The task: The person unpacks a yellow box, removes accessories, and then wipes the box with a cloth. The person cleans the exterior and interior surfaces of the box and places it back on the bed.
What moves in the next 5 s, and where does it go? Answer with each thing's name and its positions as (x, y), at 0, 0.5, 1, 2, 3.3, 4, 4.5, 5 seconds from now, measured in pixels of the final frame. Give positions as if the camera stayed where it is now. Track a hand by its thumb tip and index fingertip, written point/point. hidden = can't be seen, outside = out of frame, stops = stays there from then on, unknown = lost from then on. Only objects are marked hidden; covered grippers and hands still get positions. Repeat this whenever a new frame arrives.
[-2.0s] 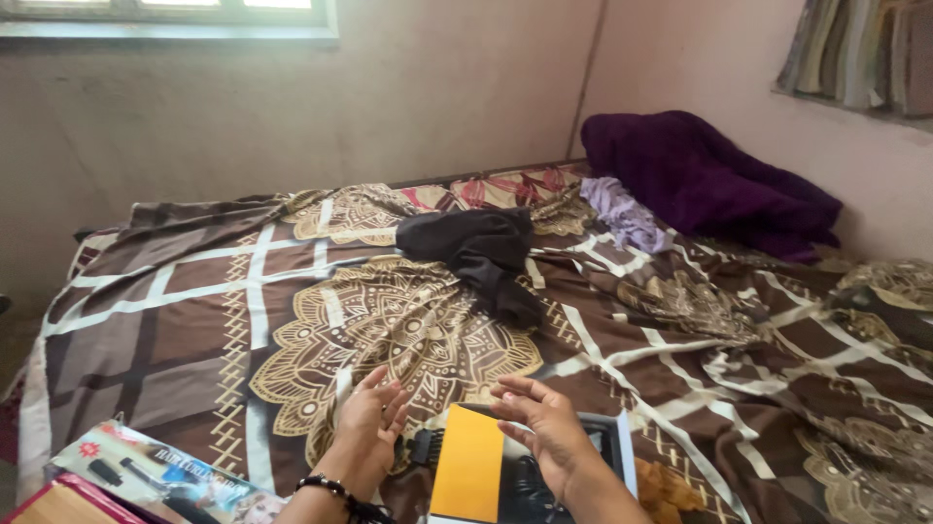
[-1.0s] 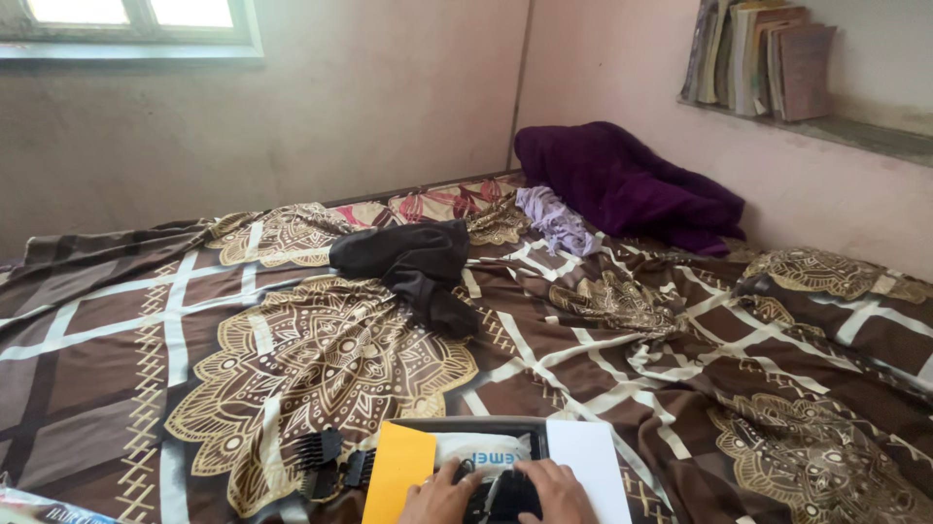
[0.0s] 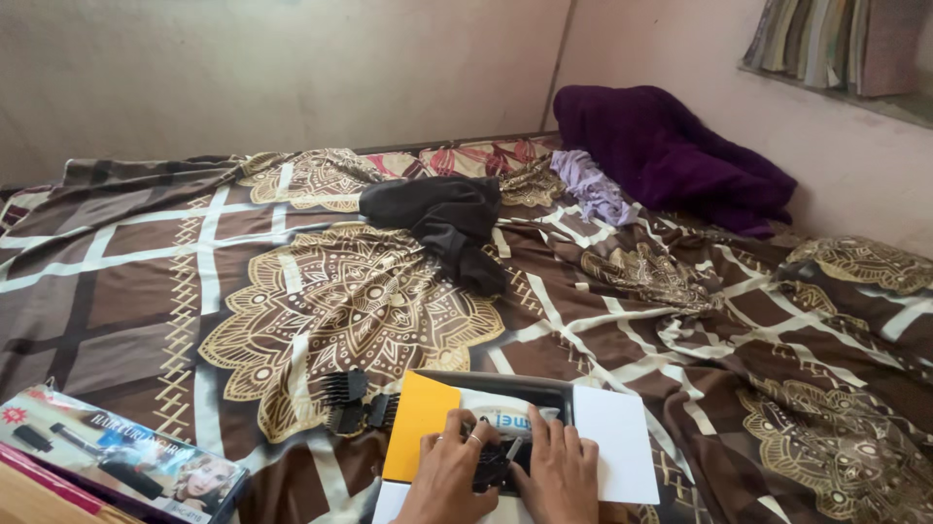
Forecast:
coiled black power cord: (496, 458) (493, 455) (503, 446) (335, 378) (296, 421) stops
hair trimmer in white plastic wrap: (503, 415) (503, 415) (503, 415) (503, 415) (486, 411) (479, 409) (493, 415) (490, 400)
small white cleaning brush: hidden hidden hidden hidden (507, 469) (507, 469) (516, 450) (528, 460)
left hand: (490, 493)/(493, 439) (484, 492)/(488, 436) (486, 481)/(494, 427) (339, 390)/(327, 367) (341, 357)/(324, 317) (453, 453)/(471, 393) (456, 445)/(453, 401) (450, 426)/(442, 397)
right hand: (511, 469)/(535, 401) (516, 468)/(530, 400) (533, 436)/(546, 426) (444, 404)/(440, 377) (518, 446)/(526, 397) (503, 444)/(514, 404) (522, 410)/(523, 390) (515, 423)/(526, 397)

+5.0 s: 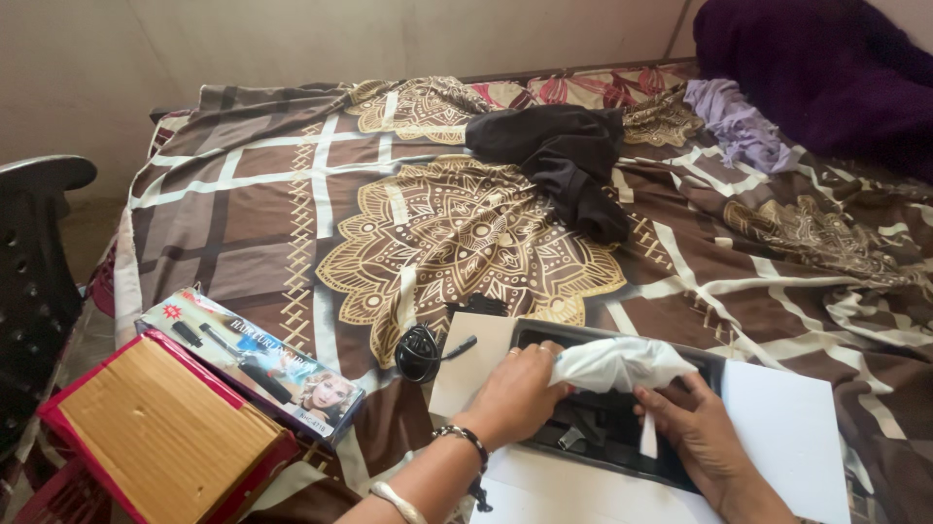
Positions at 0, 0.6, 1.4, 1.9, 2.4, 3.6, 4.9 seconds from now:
yellow and white cardboard box: (620, 425) (621, 425) (626, 420) (711, 393) (715, 402) stops
black plastic tray: (612, 408) (610, 403) (620, 397) (717, 365) (728, 377) (739, 387) (739, 387)
hair trimmer in white plastic wrap: (612, 365) (481, 245) (425, 247) (410, 255) (415, 259) (392, 272) (385, 313)
small white cleaning brush: (649, 435) (667, 433) (680, 427) (775, 414) (764, 388) (516, 302) (506, 333)
left hand: (568, 387)/(558, 355) (475, 283)/(466, 290) (432, 284)/(435, 285) (416, 294)/(419, 292) (422, 299)/(426, 296) (403, 320)/(402, 310) (367, 337)/(336, 339)
right hand: (638, 394)/(646, 367) (640, 389)/(652, 350) (651, 384)/(659, 347) (745, 374)/(753, 343) (735, 349)/(741, 332) (539, 313)/(530, 298) (502, 405)/(493, 394)

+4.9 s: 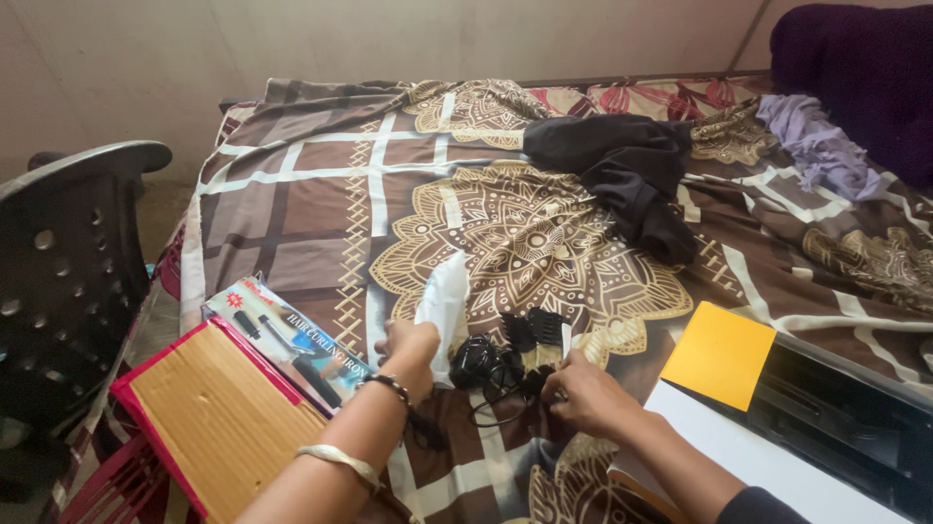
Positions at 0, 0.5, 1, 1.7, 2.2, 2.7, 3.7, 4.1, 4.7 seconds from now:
black plastic tray: (831, 422) (831, 422) (831, 422) (831, 422) (831, 422) (831, 422) (831, 403) (819, 398) (798, 399)
coiled black power cord: (483, 367) (502, 362) (459, 350) (457, 352) (456, 354) (467, 357) (471, 350) stops
black guide comb attachment: (538, 381) (559, 322) (566, 317) (542, 354) (515, 371) (527, 360) stops
left hand: (423, 331)/(391, 331) (506, 378)/(486, 334) (452, 369)/(443, 321) (431, 361)/(444, 322) (426, 361)/(443, 323) (452, 356)/(450, 323) (734, 472)/(738, 423) (727, 442)/(725, 389) (645, 390)/(588, 329)
right hand: (557, 411)/(547, 400) (580, 340)/(574, 331) (587, 338)/(582, 330) (570, 356)/(563, 344) (533, 383)/(531, 365) (576, 348)/(562, 339) (749, 429)/(739, 387) (752, 433)/(730, 400) (735, 422)/(737, 408)

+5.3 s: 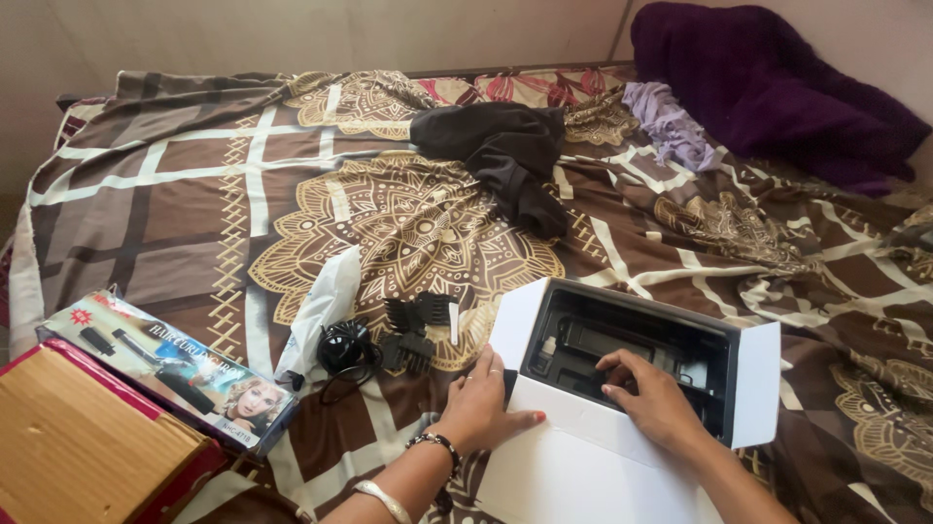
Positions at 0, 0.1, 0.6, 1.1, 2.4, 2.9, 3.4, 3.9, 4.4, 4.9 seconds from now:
left hand: (541, 421)/(488, 352) (539, 421)/(487, 351) (543, 422)/(486, 351) (544, 418)/(485, 349) (504, 437)/(494, 390) (504, 438)/(493, 384) (513, 442)/(483, 363) stops
right hand: (604, 389)/(603, 374) (603, 389)/(603, 373) (604, 379)/(606, 366) (604, 335)/(607, 319) (449, 378)/(442, 353) (448, 382)/(441, 359) (510, 354)/(496, 345) (543, 361)/(547, 342) (541, 361)/(544, 348) (561, 348)/(561, 335)

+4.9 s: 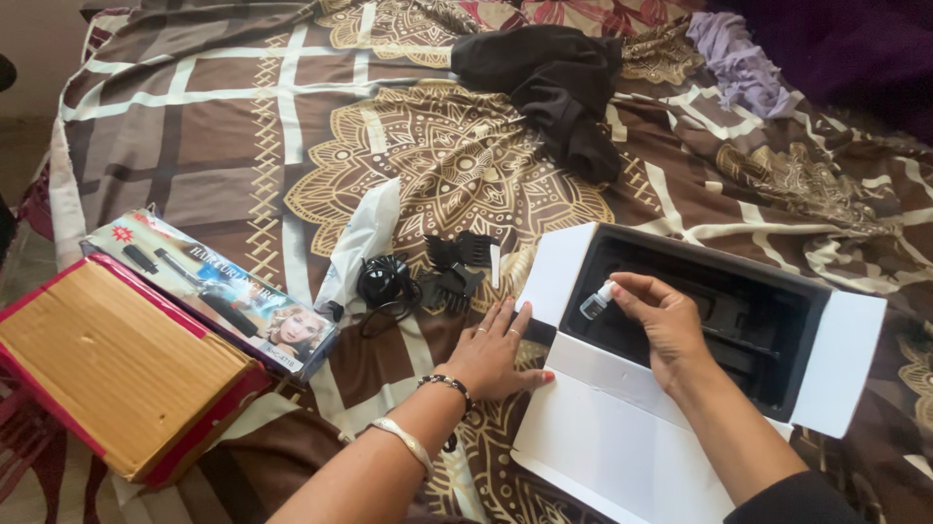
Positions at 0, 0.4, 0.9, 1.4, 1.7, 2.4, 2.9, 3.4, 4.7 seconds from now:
yellow and white cardboard box: (685, 360) (685, 360) (685, 360) (685, 360) (685, 360) (685, 360) (685, 357) (679, 358) (697, 342)
black plastic tray: (695, 323) (695, 323) (695, 323) (695, 323) (695, 323) (695, 323) (700, 320) (705, 274) (507, 153)
small oil bottle: (598, 300) (602, 299) (556, 267) (487, 266) (491, 293) stops
left hand: (551, 380)/(524, 302) (552, 381)/(525, 303) (549, 383)/(524, 303) (548, 386)/(520, 311) (549, 382)/(525, 305) (551, 366)/(521, 298) (555, 371)/(547, 288) (574, 368)/(546, 286) (514, 245)/(475, 225)
right hand: (613, 292)/(613, 280) (620, 290)/(616, 277) (579, 266)/(578, 257) (509, 279)/(508, 266) (532, 281)/(530, 264) (638, 322)/(641, 294) (648, 314)/(642, 302) (672, 268)/(670, 244) (516, 241)/(503, 199)

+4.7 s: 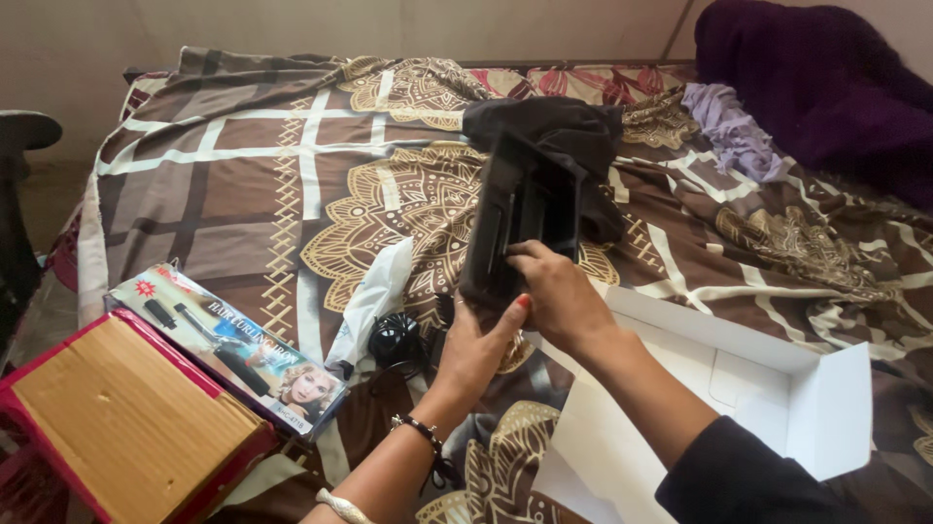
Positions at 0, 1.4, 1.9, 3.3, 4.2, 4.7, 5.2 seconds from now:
yellow and white cardboard box: (700, 400) (716, 401) (707, 399) outside hidden hidden hidden
black plastic tray: (522, 226) (607, 253) (607, 253) (607, 253) hidden hidden hidden
left hand: (522, 302)/(483, 281) (573, 308)/(575, 319) (579, 374)/(547, 355) outside/(879, 122) unknown
right hand: (523, 297)/(511, 258) (848, 376)/(831, 349) (682, 407)/(668, 383) outside unknown

